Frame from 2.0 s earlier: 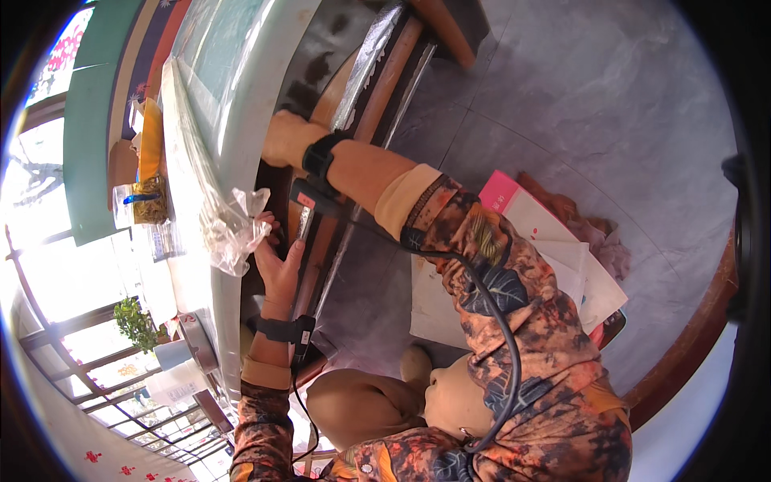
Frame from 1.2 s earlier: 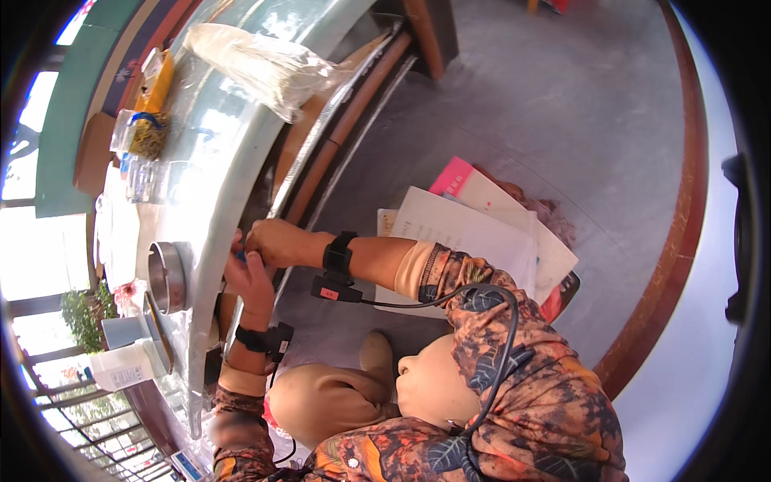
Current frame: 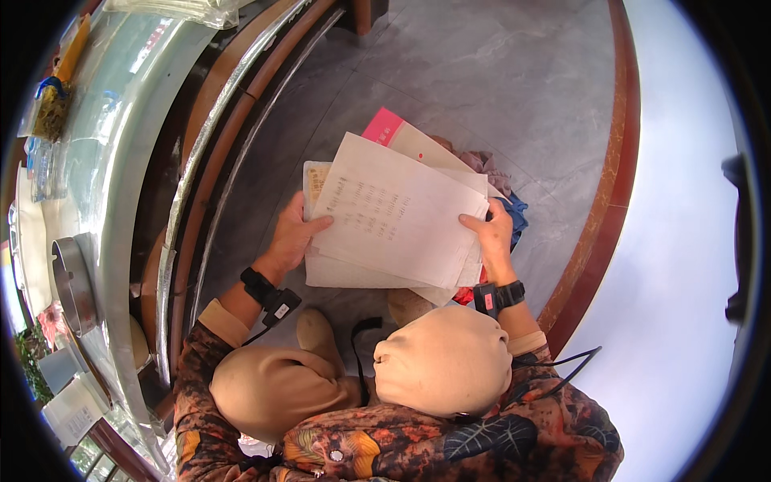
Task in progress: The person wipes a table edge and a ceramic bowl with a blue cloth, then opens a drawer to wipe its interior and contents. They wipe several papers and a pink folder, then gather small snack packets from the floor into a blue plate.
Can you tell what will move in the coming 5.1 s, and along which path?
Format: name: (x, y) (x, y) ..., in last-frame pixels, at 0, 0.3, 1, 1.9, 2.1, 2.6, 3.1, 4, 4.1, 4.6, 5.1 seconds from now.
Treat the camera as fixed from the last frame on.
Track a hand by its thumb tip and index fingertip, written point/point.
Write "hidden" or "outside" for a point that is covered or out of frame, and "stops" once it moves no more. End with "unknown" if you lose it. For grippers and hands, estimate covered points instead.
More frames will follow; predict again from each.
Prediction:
blue cloth: (516, 217) (516, 217) (516, 217) (516, 217) (516, 217) (516, 217) (516, 217) (516, 217) (516, 217) (553, 213) (508, 207)
stack of white papers: (395, 214) (429, 184) (409, 172) (219, 20) stops
colorful brochures with green edge: hidden (399, 263) (399, 263) (399, 263) (399, 263) (403, 219) (396, 207) (353, 233) (368, 224) (390, 214) (390, 214)
left hand: (332, 219)/(329, 193) (331, 196)/(319, 146) (317, 179)/(317, 158) (230, 168)/(264, 168) (266, 181)/(283, 180) (332, 226)/(323, 205) (320, 209)/(322, 203) (283, 226)/(291, 219) (294, 221)/(301, 215) (310, 215)/(305, 202) (320, 219)/(306, 199)
right hand: (462, 218)/(472, 197) (517, 212)/(538, 187) (480, 216)/(478, 194) outside/(312, 3) (436, 117)/(451, 97) (455, 245)/(471, 218) (453, 228)/(448, 206) (424, 195)/(417, 162) (452, 190)/(463, 158) (558, 218)/(566, 211) (503, 216)/(507, 204)

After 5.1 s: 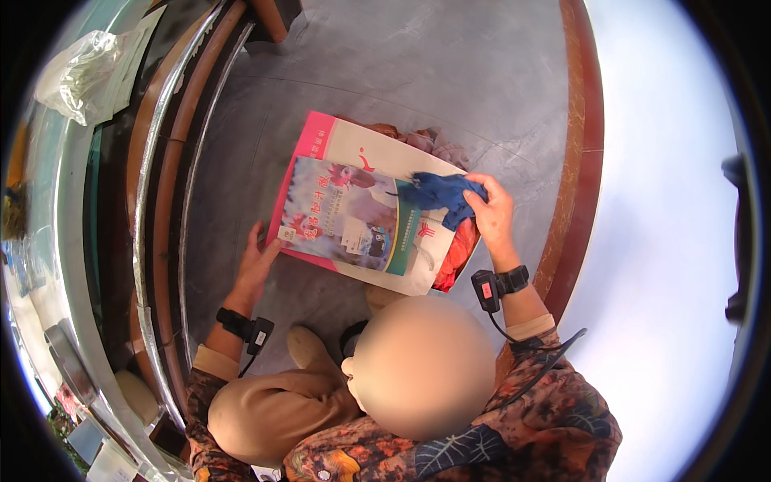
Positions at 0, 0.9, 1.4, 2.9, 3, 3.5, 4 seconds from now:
blue cloth: (443, 194) (441, 198) (451, 206) (401, 197) (382, 186) (303, 242) (294, 181)
colorful brochures with green edge: (349, 214) (336, 228) (345, 238) (282, 276) (271, 279) (256, 287) (257, 282)
left hand: (279, 238)/(264, 221) (283, 242)/(272, 219) (292, 242)/(275, 210) (240, 292)/(242, 268) (234, 300)/(233, 278) (223, 313)/(219, 296) (224, 312)/(218, 295)
right hand: (466, 191)/(467, 177) (462, 207)/(455, 189) (419, 220)/(392, 202) (437, 203)/(431, 182) (418, 184)/(408, 160) (331, 240)/(311, 233) (309, 190)/(293, 180)

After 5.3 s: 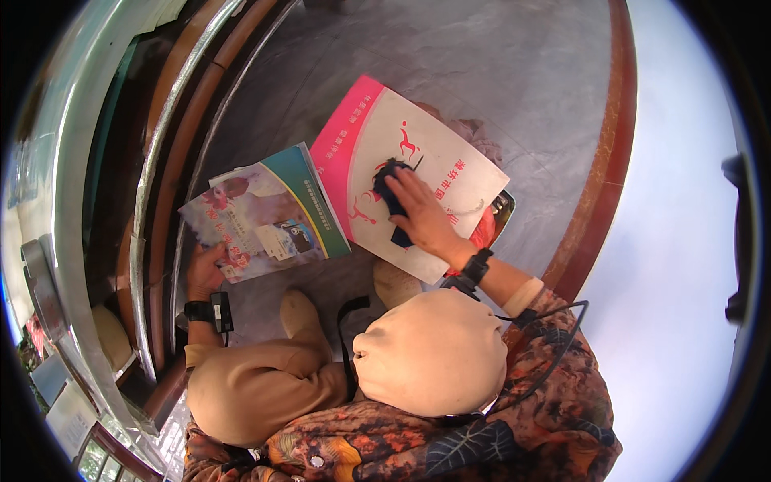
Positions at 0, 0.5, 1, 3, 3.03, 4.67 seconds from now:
blue cloth: (392, 190) (456, 169) (368, 115) (424, 142) (411, 135) (504, 208)
right hand: (395, 222)/(390, 178) (471, 177)/(461, 154) (385, 139)/(370, 115) (439, 164)/(427, 148) (421, 165)/(408, 149) (518, 204)/(520, 185)

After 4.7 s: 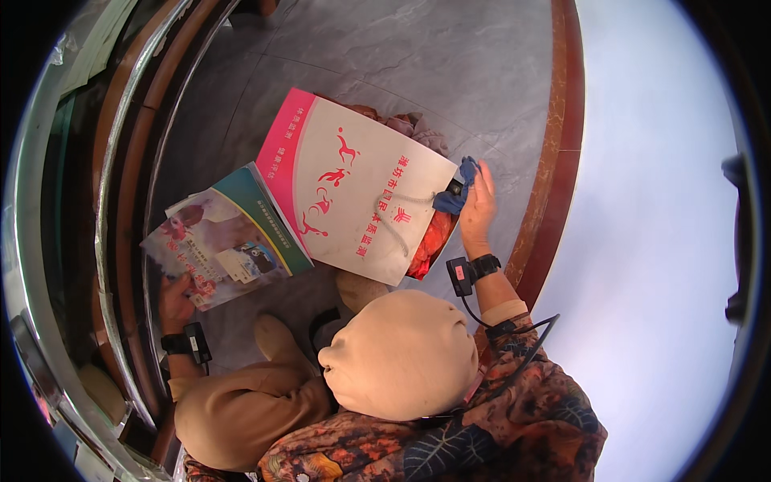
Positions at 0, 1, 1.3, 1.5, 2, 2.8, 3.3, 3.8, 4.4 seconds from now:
blue cloth: (457, 189) (410, 255) (463, 208) (466, 267) (451, 266) (452, 264) (353, 277) (362, 289) (349, 312)
colorful brochures with green edge: (229, 239) (228, 226) (229, 225) (231, 222) (233, 215) (227, 220) (221, 221) (226, 221) (229, 218)
pink and white paper bag: (352, 186) (352, 186) (352, 186) (352, 186) (368, 168) (351, 205) stops
blue tray with red contents: (434, 239) (434, 239) (434, 239) (434, 239) (447, 247) (424, 274) stops
left hand: (183, 275)/(181, 255) (183, 270)/(179, 247) (189, 266)/(190, 251) (193, 263)/(194, 248) (195, 259)/(196, 243) (194, 261)/(191, 245) (196, 263)/(191, 246) (194, 255)/(190, 234) (200, 248)/(197, 229)
right hand: (470, 182)/(469, 164) (416, 260)/(405, 255) (470, 213)/(474, 200) (472, 238)/(472, 235) (471, 233)/(480, 228) (452, 253)/(454, 231) (371, 277)/(353, 266) (375, 296)/(360, 287) (362, 314)/(350, 307)

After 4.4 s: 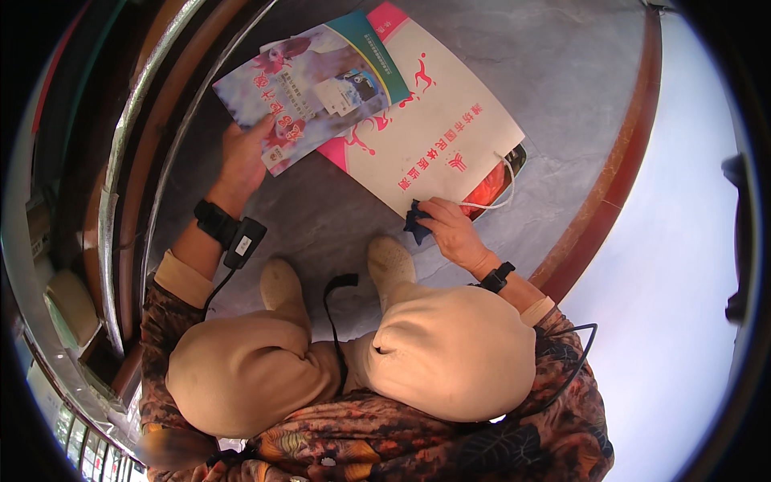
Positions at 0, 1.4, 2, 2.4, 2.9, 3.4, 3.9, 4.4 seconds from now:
blue cloth: (416, 221) (481, 164) (431, 140) (381, 143) (446, 245) (469, 217) (474, 88) (357, 56)
colorful brochures with green edge: (311, 90) (315, 93) (316, 93) (318, 92) (317, 94) (316, 94) (308, 112) (295, 135)
left hand: (269, 114)/(267, 101) (272, 120)/(270, 108) (274, 119)/(271, 107) (274, 120)/(273, 111) (273, 118)/(272, 107) (273, 122)/(273, 110) (262, 141)/(263, 128) (247, 155)/(245, 141)
right hand: (429, 225)/(418, 213) (467, 192)/(465, 179) (450, 145)/(445, 129) (392, 159)/(388, 144) (457, 254)/(449, 243) (486, 221)/(480, 208) (478, 95)/(480, 81) (372, 61)/(361, 51)

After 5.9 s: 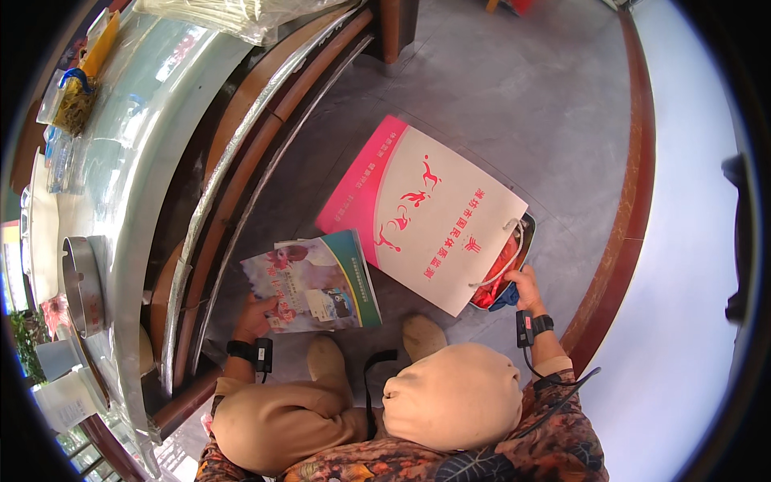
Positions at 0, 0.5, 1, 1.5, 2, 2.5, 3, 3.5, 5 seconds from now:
blue cloth: (506, 296) (516, 287) (514, 253) (507, 247) (373, 117) (378, 120) (379, 121) (324, 90) (491, 248)
colorful brochures with green edge: (313, 284) (291, 289) (291, 290) (295, 290) (297, 287) (300, 296) (303, 301) (256, 232) (380, 103)
pink and white paper bag: (424, 214) (412, 204) (396, 156) (381, 148) (293, 101) (267, 112) (269, 107) hidden (389, 17)
blue tray with red contents: (502, 265) (514, 258) (513, 216) (504, 208) (362, 116) (338, 133) (339, 126) (303, 90) (401, 39)
left hand: (276, 301)/(276, 281) (259, 302)/(256, 282) (257, 305)/(256, 286) (258, 303)/(257, 285) (262, 305)/(260, 283) (265, 308)/(264, 288) (265, 310)/(264, 289) (213, 268)/(208, 250) outside
right hand: (507, 275)/(503, 265) (517, 268)/(512, 251) (518, 223)/(513, 209) (511, 205)/(500, 201) (374, 75)/(375, 77) (383, 83)/(385, 70) (391, 71)/(382, 71) (329, 45)/(330, 59) (489, 256)/(505, 240)

